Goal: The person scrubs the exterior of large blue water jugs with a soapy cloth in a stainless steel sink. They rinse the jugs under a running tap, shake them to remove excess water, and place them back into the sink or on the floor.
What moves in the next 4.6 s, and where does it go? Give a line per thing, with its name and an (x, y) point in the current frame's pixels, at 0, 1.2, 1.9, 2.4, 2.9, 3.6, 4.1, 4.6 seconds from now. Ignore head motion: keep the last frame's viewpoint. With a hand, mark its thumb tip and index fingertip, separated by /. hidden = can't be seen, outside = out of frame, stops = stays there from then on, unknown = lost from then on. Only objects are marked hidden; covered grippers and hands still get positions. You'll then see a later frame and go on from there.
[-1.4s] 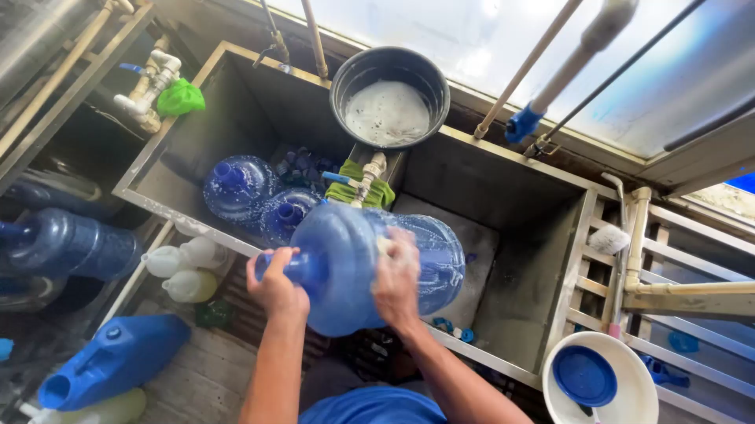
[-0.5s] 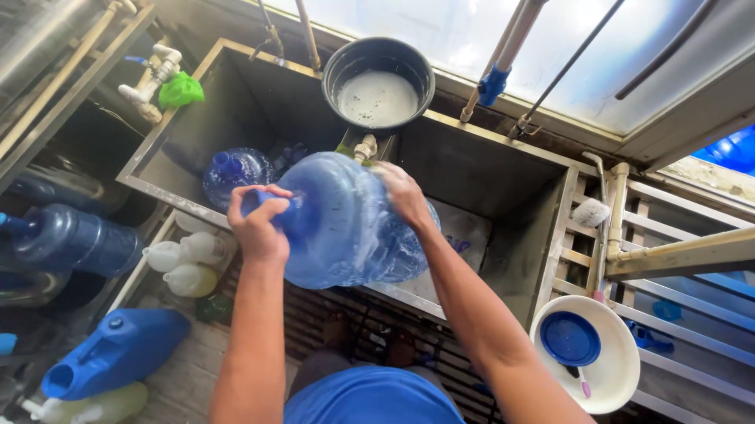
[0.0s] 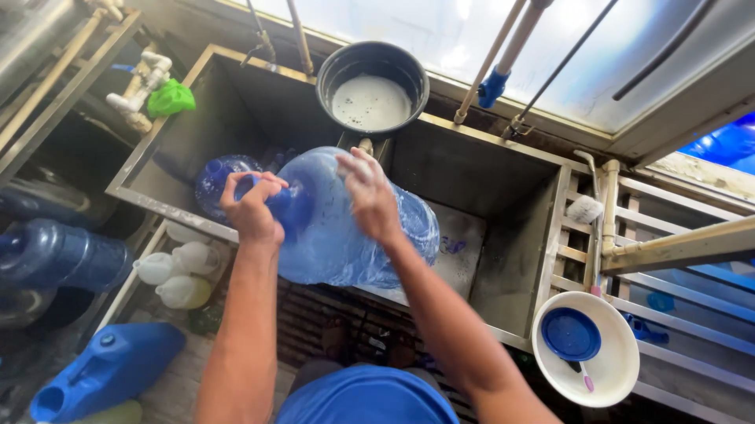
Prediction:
light blue water jug: (348, 220) (340, 217) (304, 221) (287, 225) (316, 218) (316, 230) (319, 225) (308, 221)
soapy white cloth: (354, 168) (313, 212) (396, 237) (324, 155) (326, 207) (384, 194) (325, 202) (398, 246)
left hand: (281, 187)/(260, 177) (256, 174)/(234, 171) (202, 191)/(183, 191) (251, 207)/(224, 188) (243, 172)/(218, 171) (261, 210)/(236, 194) (246, 198)/(224, 193) (219, 181)/(187, 178)
right hand: (355, 176)/(348, 173) (293, 227)/(290, 194) (388, 232)/(405, 228) (323, 159)/(301, 145) (301, 214)/(310, 189) (384, 194)/(383, 183) (305, 201)/(310, 174) (392, 248)/(395, 235)

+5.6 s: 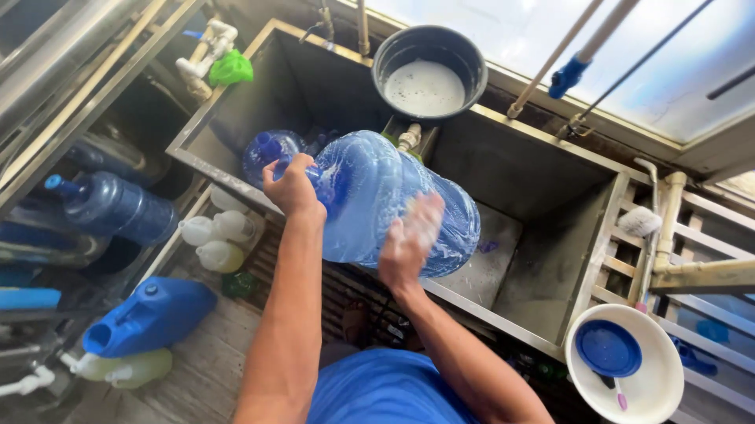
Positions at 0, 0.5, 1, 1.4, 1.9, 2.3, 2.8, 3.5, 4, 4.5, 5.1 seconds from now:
light blue water jug: (387, 205) (369, 209) (367, 208) (361, 221) (343, 229) (359, 222) (336, 161) (319, 108) (347, 141) (354, 155) (354, 155)
soapy white cloth: (422, 219) (462, 199) (468, 193) (469, 255) (474, 209) (477, 177) (475, 204) (393, 200) (410, 218) (402, 212) (470, 393)
left hand: (308, 161)/(285, 161) (303, 181)/(283, 161) (315, 186)/(301, 156) (287, 154)/(282, 159) (275, 153)/(274, 159) (283, 153)/(281, 158) (212, 72)/(215, 77) (270, 32)/(250, 24) (362, 104)/(356, 92) (342, 122)/(327, 114) (452, 288)/(455, 283)
right hand: (397, 218)/(415, 190) (464, 202)/(457, 182) (463, 196)/(461, 193) (465, 250)/(485, 234) (470, 153)/(457, 159) (472, 173)/(467, 175) (481, 188)/(476, 184) (401, 193)/(398, 184) (419, 215)/(414, 210) (413, 208)/(412, 204) (490, 391)/(480, 374)

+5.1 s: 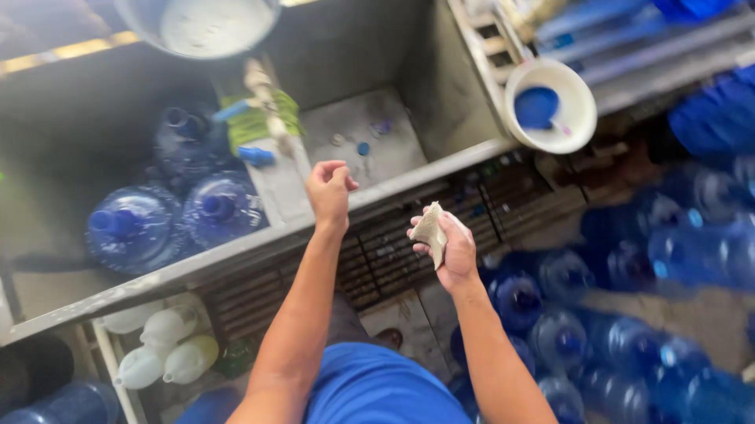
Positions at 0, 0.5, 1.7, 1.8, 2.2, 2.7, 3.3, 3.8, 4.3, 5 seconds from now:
deep blue water jug: (516, 302) (516, 302) (542, 306) (544, 305) (573, 275) (516, 224) (362, 122) (344, 108) (374, 112) (368, 135)
soapy white cloth: (429, 232) (585, 346) (570, 376) (577, 372) (596, 360) (568, 281) outside outside (282, 13) (374, 86)
left hand: (345, 172)/(344, 165) (560, 283)/(562, 278) (551, 319)/(547, 311) (555, 317)/(548, 310) (629, 252)/(617, 251) (552, 152)/(526, 120) (329, 113)/(303, 93) (315, 140)/(345, 148) (344, 116)/(330, 110) (308, 153)/(287, 172)
right hand: (440, 216)/(426, 211) (603, 339)/(588, 324) (580, 374)/(572, 370) (589, 369)/(579, 364) (605, 352)/(598, 350) (573, 264)/(569, 266) outside outside (294, 11)/(292, 21) (367, 107)/(345, 66)

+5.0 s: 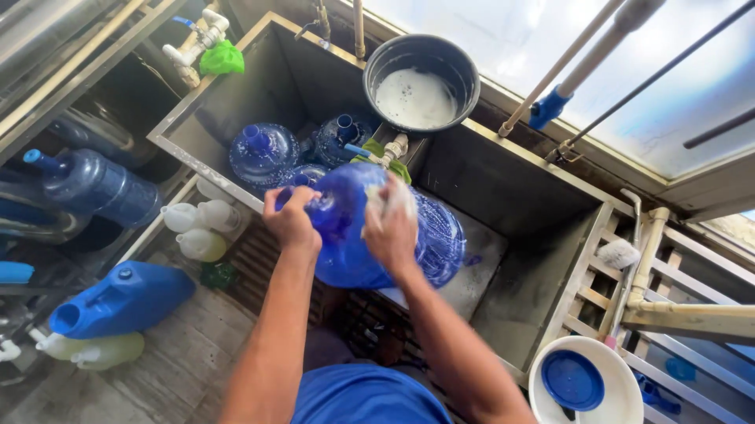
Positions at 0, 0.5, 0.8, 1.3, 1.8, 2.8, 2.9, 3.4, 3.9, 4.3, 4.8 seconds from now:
deep blue water jug: (380, 230) (370, 234) (388, 221) (351, 218) (339, 198) (306, 166) (303, 167) (339, 189) (347, 215) (355, 208) (349, 222)
soapy white cloth: (389, 200) (469, 252) (401, 178) (458, 259) (380, 142) (357, 118) (400, 163) (350, 148) (443, 234) (356, 176) (438, 247)
left hand: (315, 192)/(295, 188) (278, 194)/(259, 191) (348, 163)/(335, 160) (280, 163)/(261, 153) (340, 184)/(331, 160) (256, 154)/(239, 125) (220, 132)/(201, 110) (301, 166)/(282, 142) (270, 191)/(254, 171) (301, 185)/(284, 172) (256, 177)/(237, 174)
right hand: (372, 205)/(386, 175) (465, 249)/(466, 237) (370, 189)/(371, 169) (456, 249)/(458, 236) (361, 156)/(359, 139) (357, 119)/(349, 113) (390, 162)/(387, 146) (329, 158)/(326, 136) (436, 230)/(444, 216) (332, 185)/(332, 163) (429, 247)/(441, 231)

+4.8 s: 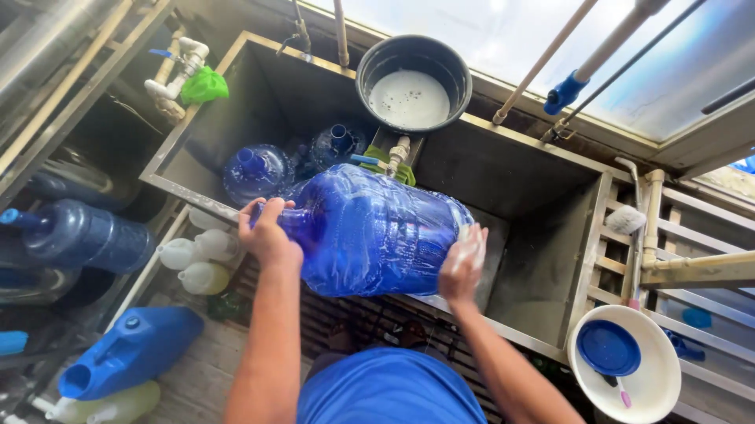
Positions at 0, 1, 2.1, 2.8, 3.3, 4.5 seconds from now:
deep blue water jug: (380, 233) (378, 225) (343, 205) (316, 166) (281, 165) (154, 60)
soapy white cloth: (467, 245) (432, 240) (454, 241) (463, 197) (433, 190) (426, 167)
left hand: (283, 202)/(262, 201) (282, 187)/(265, 187) (238, 167)/(217, 166) (241, 112)/(220, 107) (204, 106)/(175, 99) (3, 15)/outside
right hand: (459, 246)/(467, 228) (421, 243)/(433, 220) (457, 230)/(445, 237) (461, 195)/(460, 206) (429, 184)/(437, 193) (435, 150)/(421, 154)

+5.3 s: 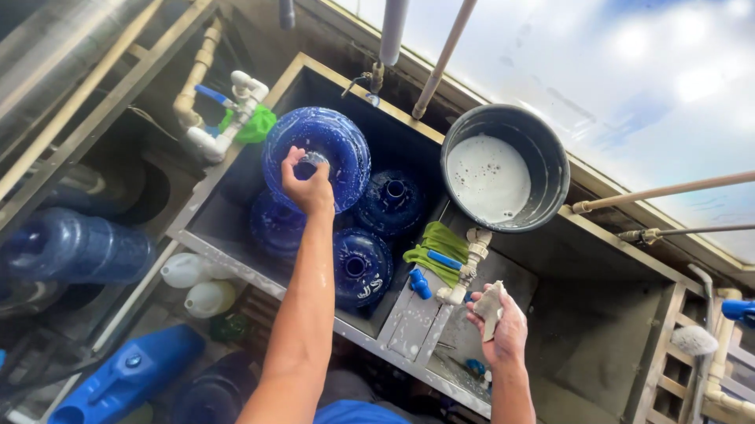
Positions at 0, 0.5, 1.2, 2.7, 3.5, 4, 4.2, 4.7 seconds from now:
deep blue water jug: (316, 159) (369, 132) (320, 169) stops
soapy white cloth: (490, 307) (492, 285) (466, 279) outside outside (392, 233) (389, 204) (366, 226)
left hand: (321, 165)/(305, 152) (378, 130)/(373, 118) (349, 185)/(338, 196) outside outside outside outside outside
right hand: (502, 290)/(485, 288) (504, 270)/(489, 267) (475, 261)/(461, 261) outside outside (380, 238)/(387, 228) (368, 207)/(387, 195) (365, 236)/(361, 233)

